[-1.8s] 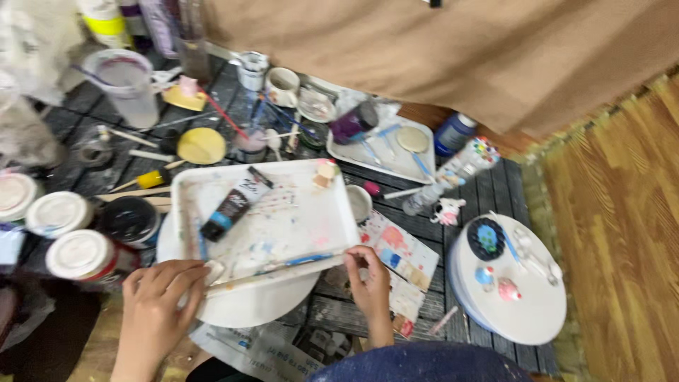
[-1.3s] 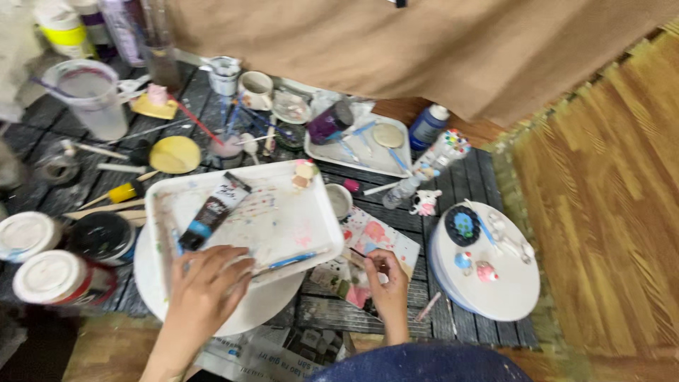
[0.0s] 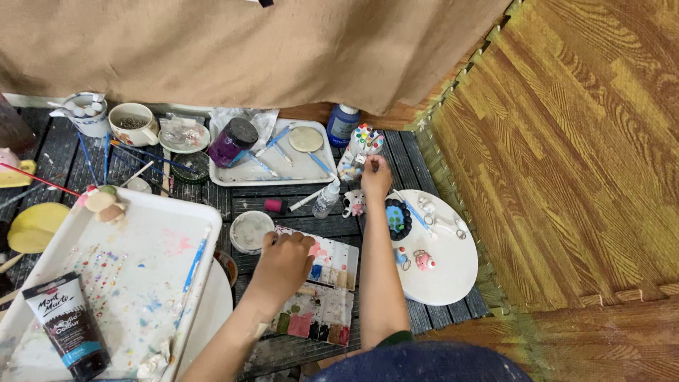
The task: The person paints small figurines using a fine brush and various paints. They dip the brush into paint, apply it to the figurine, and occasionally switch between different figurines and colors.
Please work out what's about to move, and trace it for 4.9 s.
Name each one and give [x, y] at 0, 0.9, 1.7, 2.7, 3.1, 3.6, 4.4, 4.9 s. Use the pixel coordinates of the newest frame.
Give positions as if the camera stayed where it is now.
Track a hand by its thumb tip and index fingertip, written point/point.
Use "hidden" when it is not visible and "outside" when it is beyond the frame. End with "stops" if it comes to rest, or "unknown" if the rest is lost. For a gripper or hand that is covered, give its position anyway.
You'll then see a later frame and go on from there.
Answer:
large paint-stained white tray: [106, 286] [106, 286] [106, 286] [106, 286] [106, 286] [108, 295] [137, 300] [131, 311]
cream and blue figurine keychain: hidden hidden hidden hidden hidden [335, 182] [235, 284] [219, 294]
left hand: [309, 259]/[309, 250] [340, 198]/[345, 186] [338, 198]/[341, 185] [338, 200]/[339, 187] [316, 200]/[316, 182] [243, 257]/[233, 234] [239, 305]/[212, 279] [224, 314]/[191, 291]
right hand: [367, 159]/[369, 160] [363, 158]/[365, 158] [358, 166]/[360, 164] [357, 169]/[361, 158] [361, 168]/[367, 160] [354, 165]/[362, 157] [250, 244]/[251, 230] [236, 259]/[237, 241]

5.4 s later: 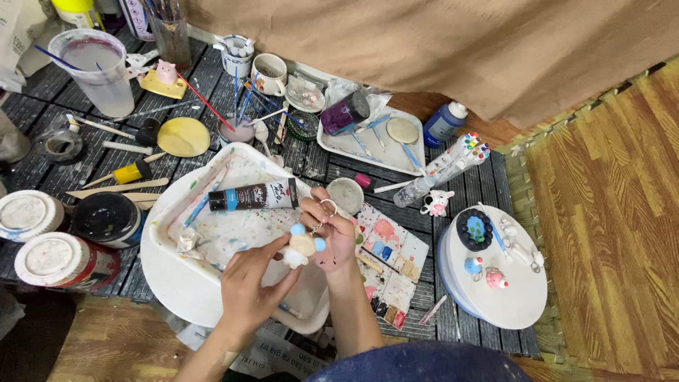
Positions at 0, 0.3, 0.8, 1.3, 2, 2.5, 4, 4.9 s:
large paint-stained white tray: [244, 233] [244, 233] [244, 233] [244, 233] [247, 225] [248, 223] [232, 229] [219, 239]
red fine paintbrush: [205, 102] [205, 102] [205, 102] [205, 102] [205, 102] [205, 102] [206, 70] [253, 123]
cream and blue figurine keychain: [301, 245] [283, 239] [257, 230] [262, 234] [251, 261] [259, 257] hidden [229, 325]
left hand: [298, 266]/[285, 234] [285, 258]/[279, 229] [255, 242]/[263, 239] [265, 250]/[267, 243] [276, 284]/[245, 242] [276, 281]/[250, 241] [288, 280]/[275, 253] [193, 278]/[181, 262]
right hand: [324, 215]/[328, 203] [322, 208]/[321, 200] [300, 197]/[301, 192] [294, 228]/[288, 218] [271, 241]/[273, 235] [277, 238]/[274, 236] [210, 96]/[219, 94] [262, 118]/[263, 118]

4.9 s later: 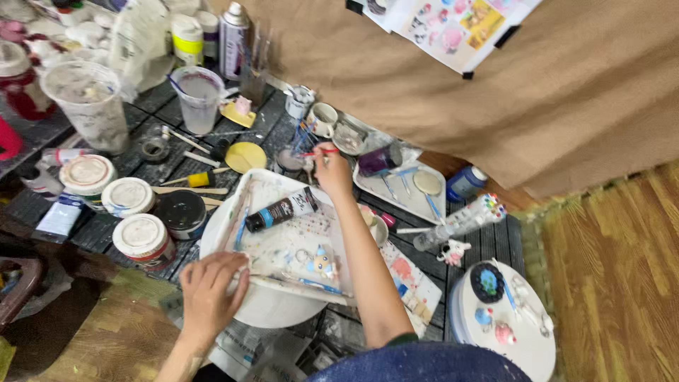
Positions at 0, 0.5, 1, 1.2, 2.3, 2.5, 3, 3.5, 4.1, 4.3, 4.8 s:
large paint-stained white tray: [289, 236] [290, 236] [290, 236] [290, 236] [299, 251] [295, 254] [292, 264] [301, 274] [296, 271] stops
red fine paintbrush: [318, 153] [324, 154] [323, 141] [322, 140] [359, 226] [360, 227] [359, 239] [357, 246] [356, 250] [359, 254] [365, 251]
small white figurine: [243, 261] [243, 261] [268, 268] [266, 270] [298, 217] [297, 218] [311, 229] [321, 239] [311, 229] [310, 231] [315, 234]
left hand: [249, 271]/[245, 254] [261, 279]/[255, 260] [271, 283]/[265, 255] [271, 285]/[266, 256] [298, 237]/[276, 190] [297, 235]/[278, 191] [303, 239]/[284, 194] [315, 249]/[318, 215] [307, 237]/[298, 205] [311, 237]/[302, 205] [317, 241]/[309, 224]
right hand: [318, 151]/[318, 151] [316, 154]/[318, 155] [318, 140]/[323, 139] [315, 139]/[321, 139] [364, 218]/[359, 214] [367, 219]/[362, 216] [366, 234]/[360, 230] [363, 246]/[359, 236] [359, 249]/[353, 244] [361, 253]/[355, 247] [372, 249]/[367, 249]

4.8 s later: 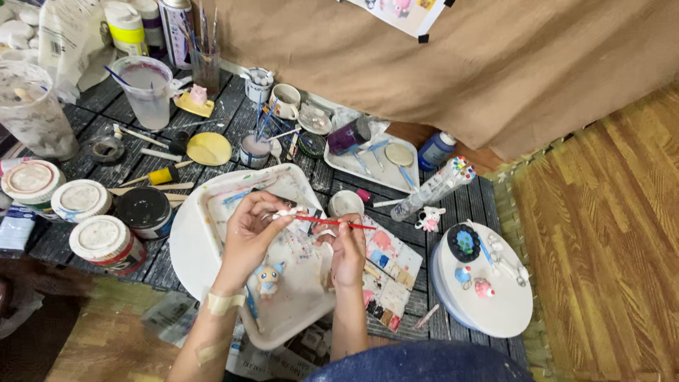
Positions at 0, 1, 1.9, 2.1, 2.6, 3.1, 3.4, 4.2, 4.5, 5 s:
large paint-stained white tray: [268, 255] [268, 255] [275, 248] [267, 241] [276, 219] [285, 211] [298, 209] [310, 211] [331, 221] [271, 231]
red fine paintbrush: [331, 222] [344, 227] [299, 283] [321, 272] [379, 272] [454, 306] [431, 317] [420, 299] [403, 295] [288, 303]
small white figurine: [286, 214] [276, 220] [238, 186] [251, 179] [233, 189] stops
left hand: [287, 220]/[277, 203] [280, 228]/[256, 200] [235, 193]/[227, 181] [246, 183]/[240, 172] [238, 226]/[231, 205] [287, 272]/[287, 255] [316, 274]/[322, 266] [329, 279]/[341, 264] [285, 243]/[290, 229] [166, 241]/[142, 209]
right hand: [345, 223]/[340, 224] [360, 228]/[355, 225] [299, 286]/[293, 281] [318, 276]/[315, 268] [373, 272]/[380, 273] [453, 303]/[450, 301] [417, 303]/[414, 301] [415, 276]/[409, 270] [395, 267]/[392, 264] [265, 299]/[274, 292]

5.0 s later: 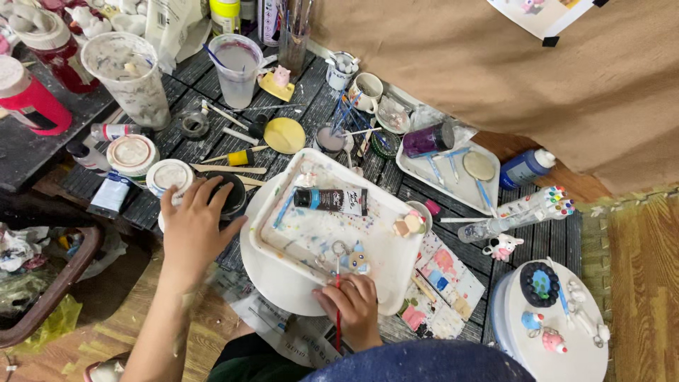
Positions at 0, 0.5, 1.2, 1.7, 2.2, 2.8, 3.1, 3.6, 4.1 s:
large paint-stained white tray: [337, 230] [343, 224] [334, 219] [322, 211] stops
black acrylic paint tube: [333, 199] [333, 199] [333, 184] [336, 251] [322, 227] [313, 208] [302, 199] [281, 197] [264, 202]
black paint tube cap: [301, 197] [301, 197] [299, 202] [386, 271] [366, 248] [362, 225] [347, 220] [351, 197] [331, 187]
red fine paintbrush: [338, 302] [358, 306] [379, 304] [396, 299] [367, 278] [375, 247] [360, 252] [356, 207] [338, 193]
left hand: [242, 218]/[228, 185] [261, 203]/[252, 186] [325, 204]/[315, 177] [372, 273]/[368, 252] [341, 232]/[340, 225] [325, 213]/[332, 217] [311, 193]/[318, 198] [284, 193]/[296, 197] [268, 197]/[278, 199]
right hand: [317, 293]/[328, 288] [337, 288]/[350, 281] [363, 283]/[374, 280] [389, 273]/[391, 275] [359, 252]/[376, 260] [361, 227]/[379, 230] [341, 226]/[368, 234] [341, 206]/[364, 189] [328, 199]/[339, 178]

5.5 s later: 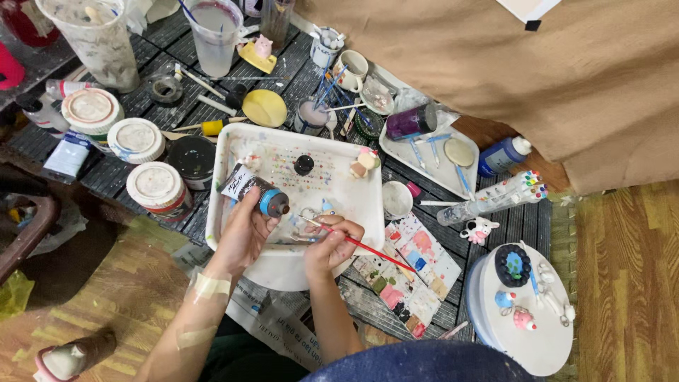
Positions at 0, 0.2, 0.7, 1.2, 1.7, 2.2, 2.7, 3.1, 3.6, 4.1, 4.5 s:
black acrylic paint tube: [255, 191] [255, 189] [253, 193] [253, 194] [252, 193] [252, 193] [252, 193] [251, 194] [250, 196] [246, 197] [241, 196]
red fine paintbrush: [361, 245] [354, 253] [351, 250] [350, 251] [351, 248] [351, 250] [351, 242] [363, 225] [379, 222] [319, 178] [359, 195]
right hand: [340, 230]/[339, 226] [326, 237]/[331, 230] [325, 233]/[330, 227] [322, 235]/[328, 228] [325, 231]/[330, 226] [327, 233]/[331, 228] [328, 227]/[330, 222] [342, 214]/[338, 217] [376, 215]/[364, 221] [300, 186]/[321, 162] [347, 180]/[335, 172]

